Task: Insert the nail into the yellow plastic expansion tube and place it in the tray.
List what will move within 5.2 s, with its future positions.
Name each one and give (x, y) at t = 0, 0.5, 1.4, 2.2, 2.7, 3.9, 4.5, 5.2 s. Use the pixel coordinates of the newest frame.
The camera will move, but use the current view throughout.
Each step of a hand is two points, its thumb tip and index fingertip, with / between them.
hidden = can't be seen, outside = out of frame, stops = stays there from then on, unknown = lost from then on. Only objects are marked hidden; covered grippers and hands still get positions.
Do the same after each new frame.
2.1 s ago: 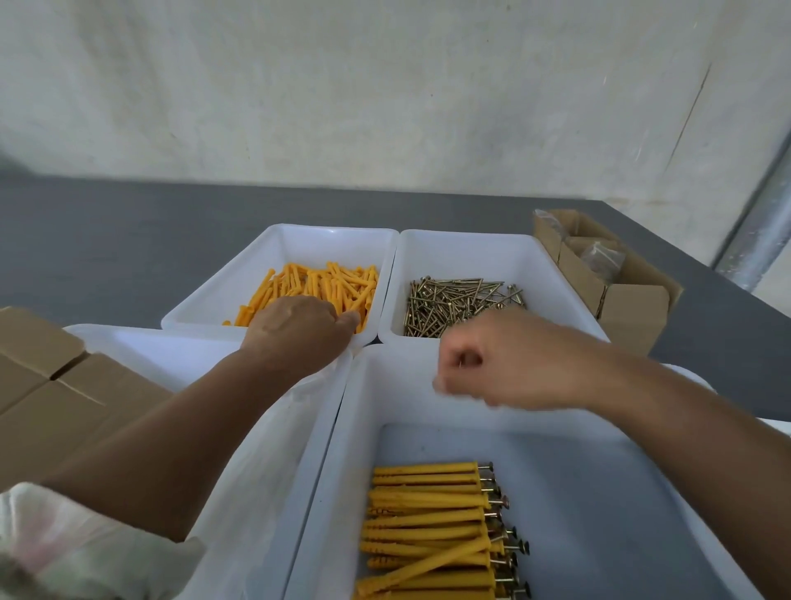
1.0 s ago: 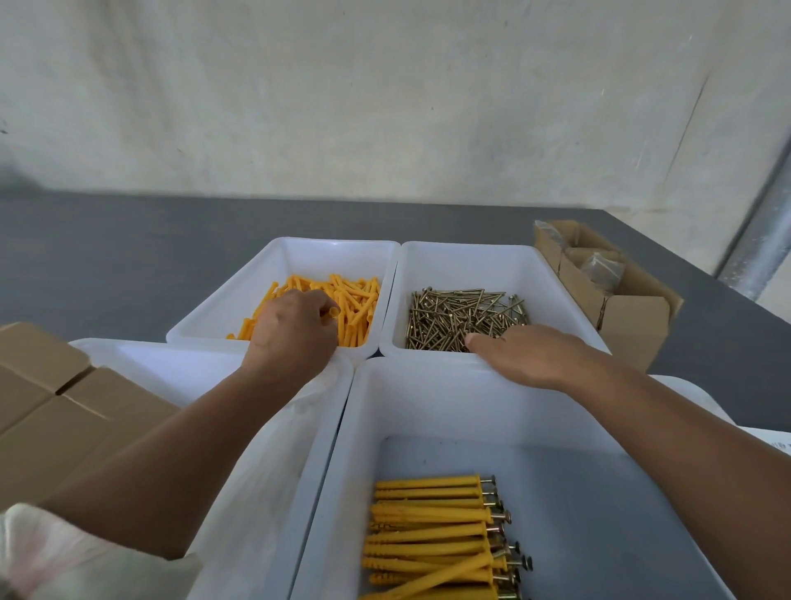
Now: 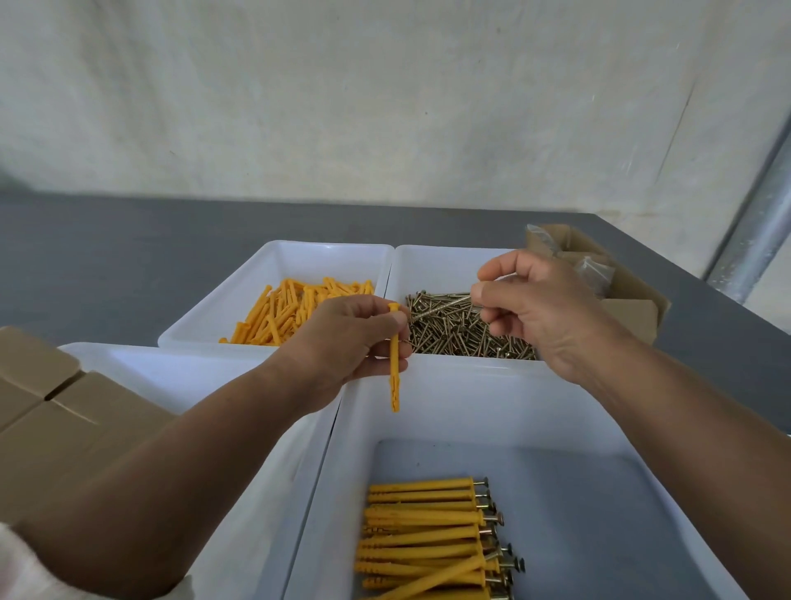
yellow plastic expansion tube: (394, 356) (398, 369) (397, 381) (413, 469) (417, 487) stops
metal nail: (445, 304) (457, 294) (439, 338) (464, 451) (471, 483) (478, 483) stops
left hand: (399, 316)/(411, 324) (415, 334)/(429, 332) (431, 353)/(436, 344) (414, 336)/(418, 327) (342, 312)/(353, 311) (353, 324)/(316, 341) (313, 327)/(326, 333) (320, 251)/(329, 247)
right hand: (470, 293)/(477, 278) (487, 260)/(490, 261) (443, 317)/(435, 319) (460, 445)/(461, 453) (472, 496)/(475, 492) (458, 331)/(476, 341) (468, 342)/(498, 365) (480, 266)/(470, 278)

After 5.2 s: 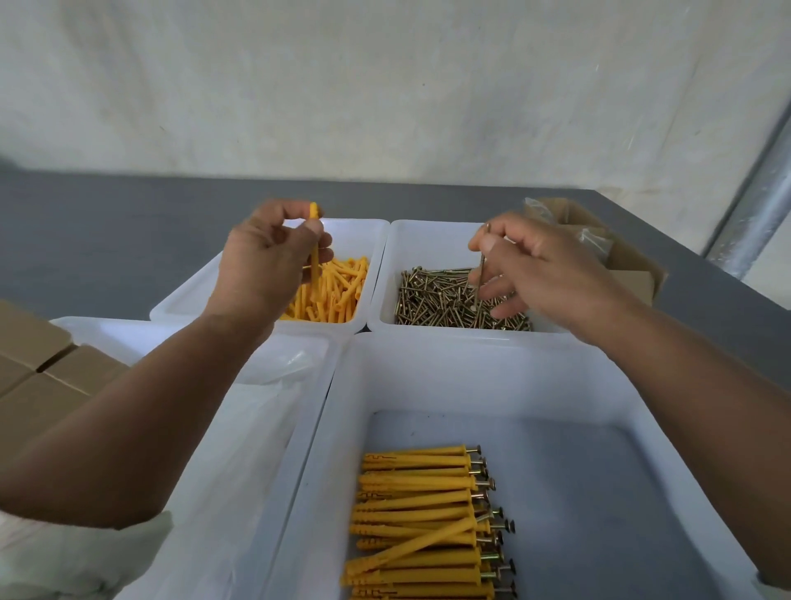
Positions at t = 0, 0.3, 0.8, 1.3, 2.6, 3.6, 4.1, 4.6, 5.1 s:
yellow plastic expansion tube: (314, 245) (349, 273) (365, 281) (382, 288) (410, 459) (415, 451) stops
metal nail: (482, 272) (470, 296) (439, 343) (445, 347) (469, 464) (471, 448) stops
left hand: (312, 220)/(321, 216) (332, 243)/(336, 244) (343, 259)/(361, 262) (362, 259)/(371, 262) (342, 290)/(343, 284) (345, 291)/(336, 316) (331, 288)/(323, 303) (342, 294)/(322, 325) (331, 299)/(315, 324)
right hand: (475, 234)/(465, 247) (448, 257)/(424, 262) (421, 336)/(398, 335) (414, 327)/(407, 333) (431, 467)/(427, 455) (486, 300)/(492, 314) (482, 321)/(484, 337) (490, 337)/(494, 347) (483, 335)/(485, 348)

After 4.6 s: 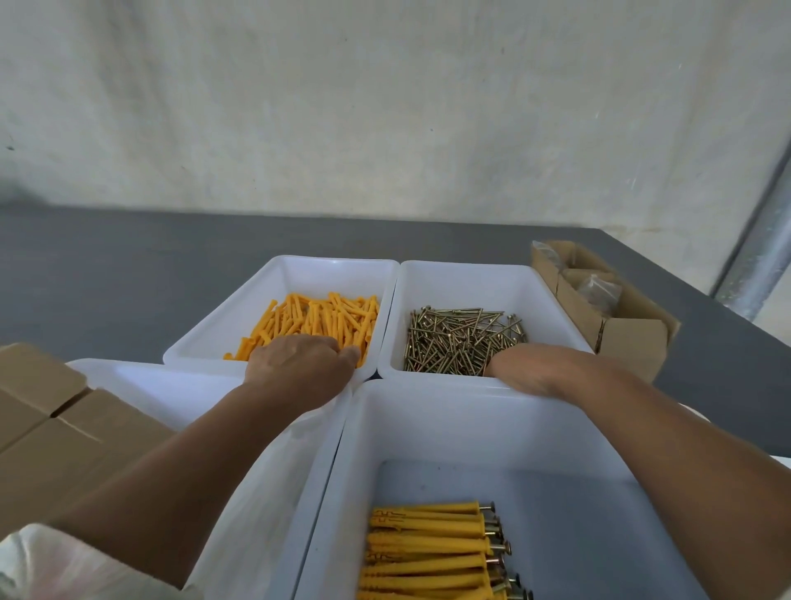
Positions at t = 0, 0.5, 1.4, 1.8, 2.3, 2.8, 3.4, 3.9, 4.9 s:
yellow plastic expansion tube: hidden hidden (348, 315) (399, 352) (410, 371) (406, 368) (399, 351) (398, 342) (416, 363)
metal nail: hidden hidden hidden (454, 351) (451, 363) (464, 400) (456, 371) (470, 336) (465, 362)
left hand: (354, 339)/(332, 369) (342, 343)/(326, 369) (356, 320)/(370, 313) (423, 336)/(420, 352) (433, 365)/(431, 375) (426, 360)/(428, 370) (398, 356)/(396, 335) (379, 349)/(406, 343) (398, 365)/(421, 351)
right hand: (503, 384)/(506, 394) (495, 382)/(497, 395) (471, 337)/(511, 371) (447, 310)/(476, 369) (438, 323)/(466, 387) (436, 386)/(444, 408) (442, 361)/(428, 368) (475, 329)/(446, 324) (429, 357)/(415, 350)

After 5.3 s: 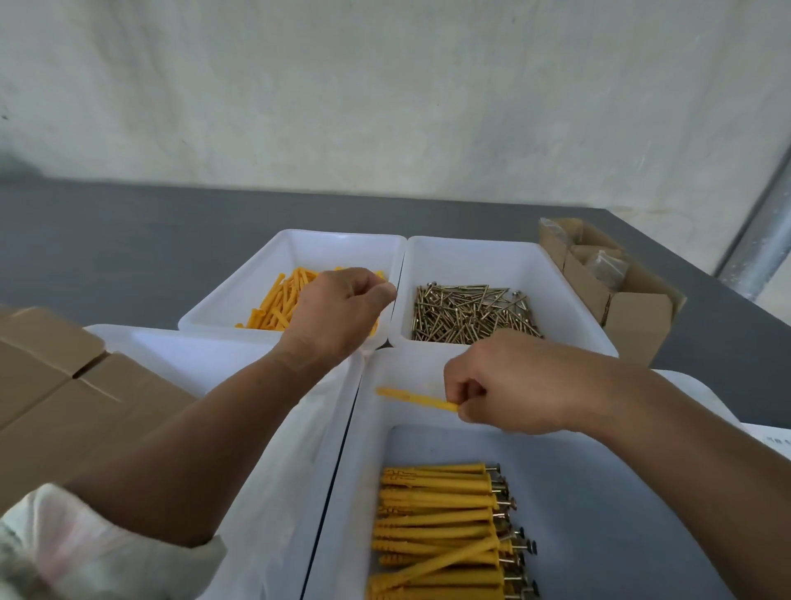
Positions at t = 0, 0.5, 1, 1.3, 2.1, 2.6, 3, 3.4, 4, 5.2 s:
yellow plastic expansion tube: (421, 400) (429, 446) (435, 459) stops
metal nail: (470, 409) (480, 453) (487, 460) (494, 459) stops
yellow plastic expansion tube: hidden hidden hidden hidden hidden hidden hidden hidden (397, 289) (389, 303)
metal nail: hidden hidden hidden hidden hidden hidden hidden hidden (492, 294) (468, 287)
left hand: (390, 285)/(387, 306) (355, 300)/(345, 327) (371, 304)/(357, 324) (373, 306)/(360, 331) (367, 307)/(353, 330) (357, 311)/(351, 337) (363, 316)/(362, 319) (356, 314)/(360, 306) (403, 305)/(403, 284) (410, 301)/(395, 295)
right hand: (453, 397)/(447, 402) (469, 432)/(460, 439) (464, 430)/(454, 436) (450, 345)/(442, 360) (490, 347)/(499, 357) (494, 343)/(502, 353) (491, 328)/(501, 332) (509, 318)/(496, 327) (495, 308)/(469, 294) (465, 283)/(483, 262)

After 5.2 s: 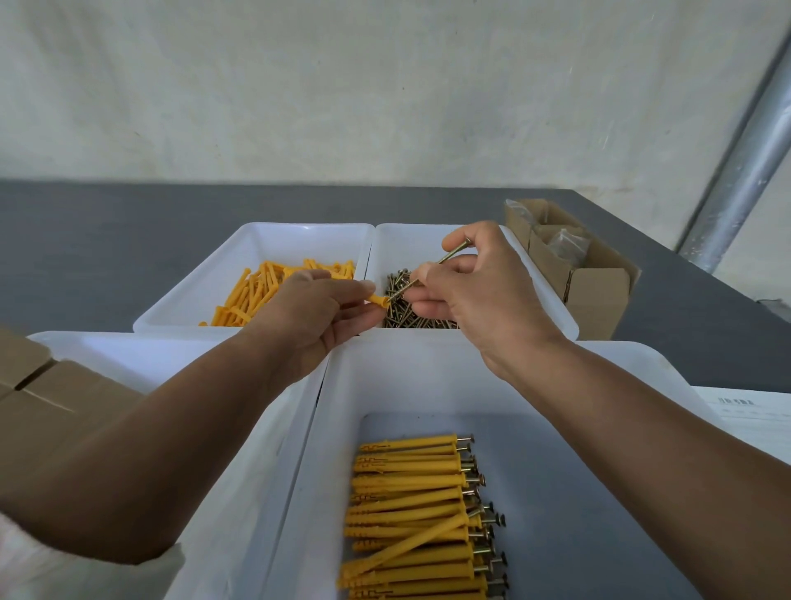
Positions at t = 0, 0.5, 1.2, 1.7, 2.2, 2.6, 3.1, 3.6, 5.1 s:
yellow plastic expansion tube: (353, 292) (345, 280) (361, 289) (386, 393) (406, 433) stops
metal nail: (429, 271) (411, 278) (413, 310) (442, 401) (455, 427) stops
left hand: (372, 288)/(359, 283) (345, 272)/(346, 277) (368, 277)/(343, 263) (349, 261)/(318, 245) (325, 288)/(302, 267) (344, 295)/(322, 334) (349, 297)/(331, 323) (348, 296)/(322, 333) (401, 310)/(409, 296)
right hand: (424, 266)/(441, 245) (426, 269)/(416, 278) (405, 294)/(398, 304) (433, 401)/(429, 401) (458, 410)/(452, 412) (422, 322)/(439, 341) (452, 306)/(467, 319) (469, 323)/(474, 345) (439, 259)/(446, 231)

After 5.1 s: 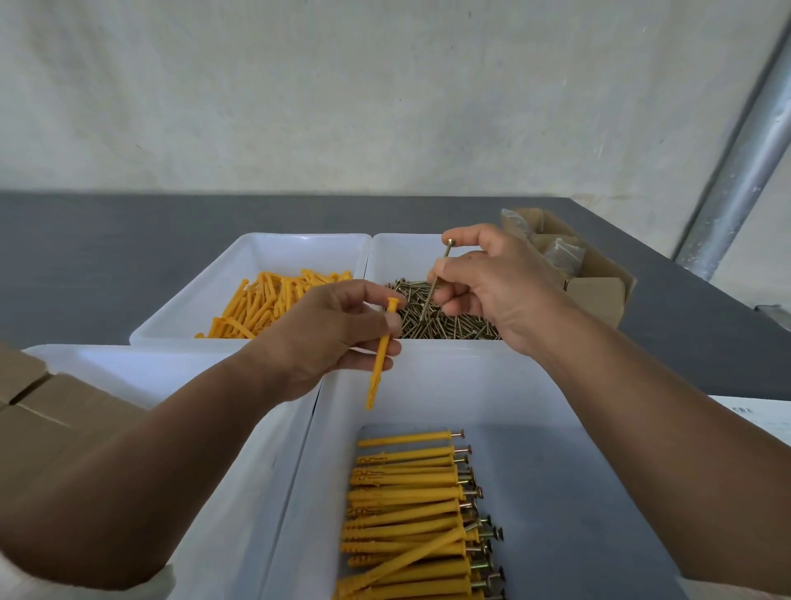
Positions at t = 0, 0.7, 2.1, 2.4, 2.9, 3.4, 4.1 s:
yellow plastic expansion tube: (382, 353) (385, 367) (402, 438) stops
metal nail: (436, 278) (430, 284) (452, 429) stops
left hand: (397, 321)/(405, 307) (406, 338)/(416, 323) (324, 301)/(329, 299) (329, 307)/(312, 338) (334, 311)/(285, 340) (332, 313)/(287, 353) (329, 305)/(310, 315)
right hand: (435, 269)/(441, 241) (439, 259)/(443, 250) (446, 426)/(442, 423) (439, 426)/(433, 418) (438, 301)/(466, 328) (454, 330)/(455, 357) (468, 332)/(473, 343)

